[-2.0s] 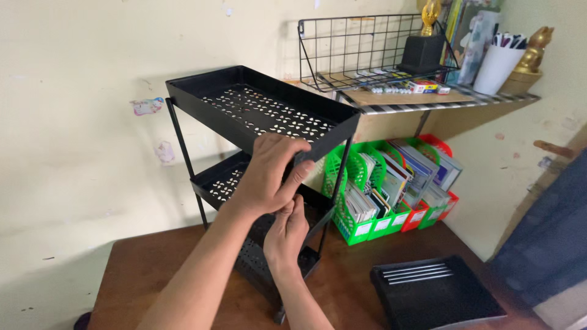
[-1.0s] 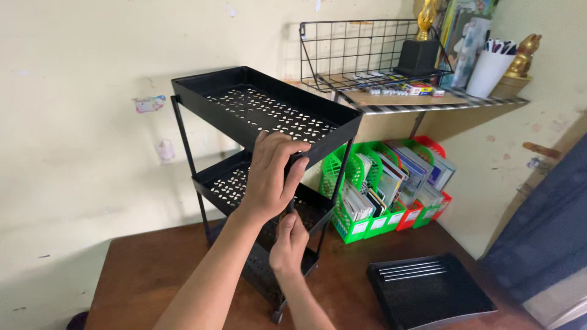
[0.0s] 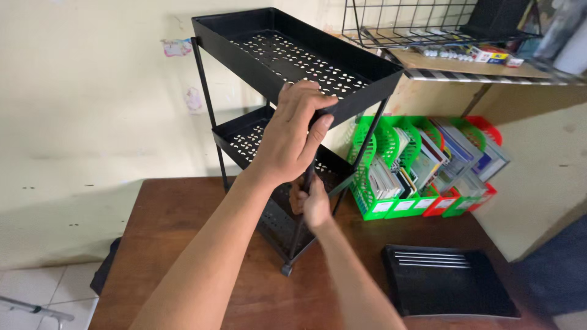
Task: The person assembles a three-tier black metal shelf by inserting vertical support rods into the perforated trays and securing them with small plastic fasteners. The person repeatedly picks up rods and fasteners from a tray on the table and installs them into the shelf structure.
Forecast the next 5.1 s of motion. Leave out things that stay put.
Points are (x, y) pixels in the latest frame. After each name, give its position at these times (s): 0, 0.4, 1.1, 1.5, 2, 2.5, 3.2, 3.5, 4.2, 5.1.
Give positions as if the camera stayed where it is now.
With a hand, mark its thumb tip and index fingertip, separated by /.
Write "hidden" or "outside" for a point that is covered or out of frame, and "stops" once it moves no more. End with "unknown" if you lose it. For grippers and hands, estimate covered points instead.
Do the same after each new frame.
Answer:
black three-tier shelf cart: (281, 145) (281, 160) (269, 159) (265, 158) (267, 156) (257, 152) (255, 154) (242, 156) (200, 167) (205, 168)
left hand: (329, 120)/(330, 101) (321, 116)/(331, 97) (333, 114)/(335, 101) (329, 117)/(332, 108) (326, 122)/(328, 104) (331, 144)/(329, 104) (313, 148)/(315, 108) (296, 140)/(294, 105) (153, 131)/(138, 81) (213, 123)/(196, 89)
right hand: (315, 172)/(305, 192) (320, 163)/(305, 171) (336, 137)/(315, 149) (340, 132)/(318, 131) (321, 174)/(302, 184) (326, 148)/(310, 164) (302, 187)/(293, 205) (277, 200)/(288, 195) (258, 121)/(241, 84) (211, 124)/(209, 87)

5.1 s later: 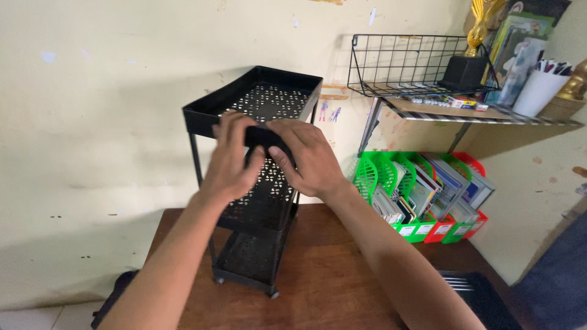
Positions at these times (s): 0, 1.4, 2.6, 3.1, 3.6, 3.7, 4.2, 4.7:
black three-tier shelf cart: (260, 183) (275, 195) (272, 189) (260, 188) stops
left hand: (265, 150)/(253, 125) (225, 131)/(216, 112) (259, 147)/(251, 133) (225, 139)/(226, 116) (287, 139)/(275, 137) (283, 138)/(272, 134) (283, 135)/(272, 135) (284, 139)/(275, 138)
right hand: (272, 149)/(271, 123) (356, 149)/(358, 124) (310, 149)/(307, 124) (294, 180)/(284, 131) (291, 167)/(288, 162) (289, 165)/(281, 163) (282, 166)/(276, 154) (282, 166)/(274, 159)

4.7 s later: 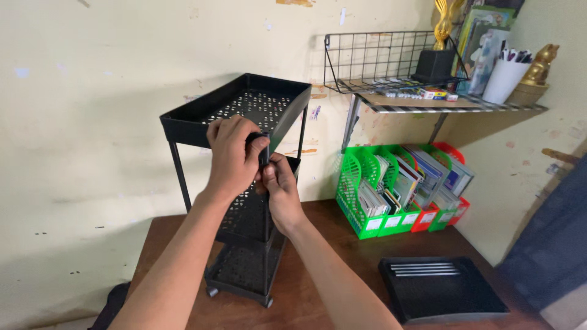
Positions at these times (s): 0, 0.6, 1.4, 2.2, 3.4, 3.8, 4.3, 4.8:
black three-tier shelf cart: (244, 188) (246, 185) (244, 183) (245, 185) (243, 186) (243, 186) (241, 183) (260, 195)
left hand: (267, 137)/(259, 137) (279, 150)/(279, 135) (279, 152)/(281, 137) (274, 158)/(273, 139) (278, 165)/(270, 137) (286, 159)/(271, 138) (243, 163)/(235, 130) (193, 163)/(182, 121)
right hand: (268, 164)/(260, 158) (284, 160)/(260, 161) (284, 165)/(263, 169) (278, 174)/(257, 181) (268, 207)/(264, 197) (271, 197)/(265, 205) (253, 181)/(257, 166) (243, 149)/(239, 121)

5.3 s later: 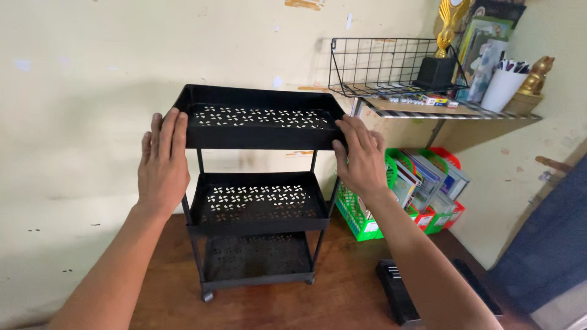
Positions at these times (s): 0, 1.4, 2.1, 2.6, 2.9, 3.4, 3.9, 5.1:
black three-tier shelf cart: (259, 194) (252, 190) (239, 190) (244, 196) (243, 197) (242, 196) (239, 189) (237, 188)
left hand: (174, 153)/(181, 116) (207, 152)/(200, 131) (273, 159)/(265, 124) (239, 147)/(238, 137) (239, 141)/(239, 135) (236, 137)/(237, 132) (251, 133)/(248, 131) (264, 151)/(263, 140)
right hand: (336, 144)/(340, 123) (301, 150)/(295, 122) (278, 160)/(278, 126) (248, 172)/(239, 168) (249, 172)/(233, 168) (246, 174)/(233, 161) (251, 169)/(236, 165) (268, 160)/(257, 179)

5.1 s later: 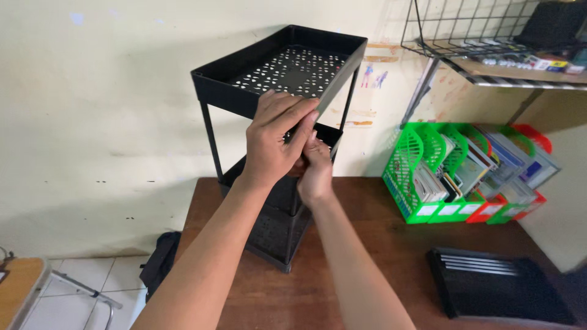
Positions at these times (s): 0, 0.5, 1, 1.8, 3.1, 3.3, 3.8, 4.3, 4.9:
left hand: (315, 114)/(315, 99) (315, 115)/(317, 101) (299, 122)/(316, 98) (294, 131)/(311, 96) (297, 127)/(314, 90) (298, 129)/(315, 92) (293, 127)/(317, 93) (288, 121)/(316, 88) (296, 101)/(281, 101)
right hand: (315, 125)/(300, 146) (312, 147)/(292, 155) (306, 162)/(293, 162) (306, 177)/(294, 194) (307, 137)/(295, 140) (317, 126)/(293, 134) (309, 155)/(289, 161) (312, 161)/(296, 176) (309, 167)/(309, 158)

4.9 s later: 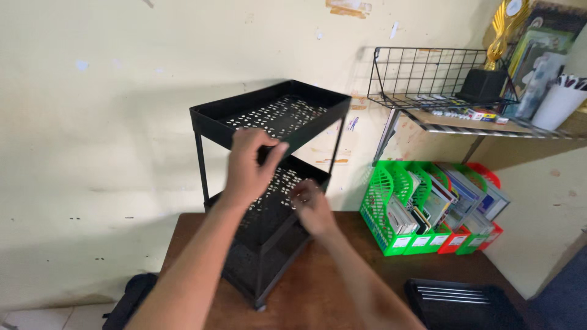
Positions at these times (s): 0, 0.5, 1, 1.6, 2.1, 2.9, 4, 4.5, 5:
black three-tier shelf cart: (269, 192) (274, 191) (271, 187) (272, 190) (274, 189) (278, 200) (266, 193) (279, 193) (284, 197)
left hand: (286, 146)/(273, 146) (221, 156)/(202, 118) (198, 164)/(183, 121) (198, 161)/(183, 114) (205, 161)/(180, 124) (286, 192)/(265, 139) (226, 170)/(215, 131) (277, 181)/(283, 151) (218, 152)/(211, 122)
right hand: (296, 202)/(296, 194) (337, 168)/(374, 121) (360, 158)/(378, 124) (359, 160)/(375, 129) (357, 168)/(376, 126) (334, 177)/(350, 131) (316, 167)/(329, 140) (276, 202)/(279, 158) (370, 165)/(381, 128)

